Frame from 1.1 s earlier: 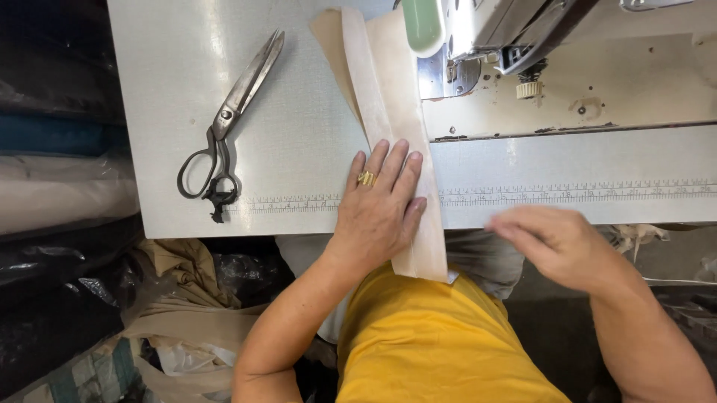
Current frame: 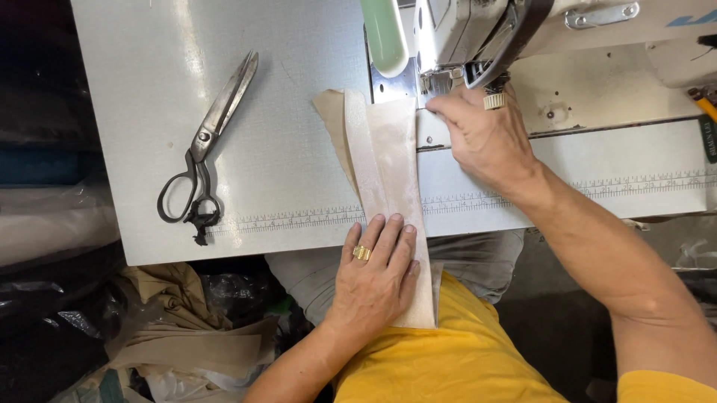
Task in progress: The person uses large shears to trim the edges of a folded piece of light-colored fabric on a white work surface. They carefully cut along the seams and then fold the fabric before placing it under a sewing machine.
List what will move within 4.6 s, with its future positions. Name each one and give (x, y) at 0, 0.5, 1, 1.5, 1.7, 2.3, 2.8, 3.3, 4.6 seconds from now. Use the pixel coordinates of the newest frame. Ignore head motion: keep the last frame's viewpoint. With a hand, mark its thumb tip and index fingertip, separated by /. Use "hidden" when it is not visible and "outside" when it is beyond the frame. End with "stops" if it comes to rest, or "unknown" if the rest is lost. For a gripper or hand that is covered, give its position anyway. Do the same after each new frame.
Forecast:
beige folded fabric strip: (389, 199) (395, 204) (418, 208) (432, 222) (438, 226) (442, 228) (446, 216) (443, 214) (428, 208)
left hand: (415, 258)/(412, 229) (422, 266)/(419, 238) (414, 277)/(419, 259) (413, 274)/(398, 294) (407, 264)/(398, 263) (435, 172)/(413, 172) (413, 163)/(397, 186) (419, 177)/(410, 179) (396, 175)/(392, 127)
right hand: (441, 108)/(427, 109) (407, 168)/(412, 150) (428, 189)/(425, 153) (445, 199)/(435, 162) (437, 197)/(435, 167) (435, 172)/(436, 155) (418, 151)/(406, 136) (445, 124)/(431, 134) (414, 175)/(409, 140)

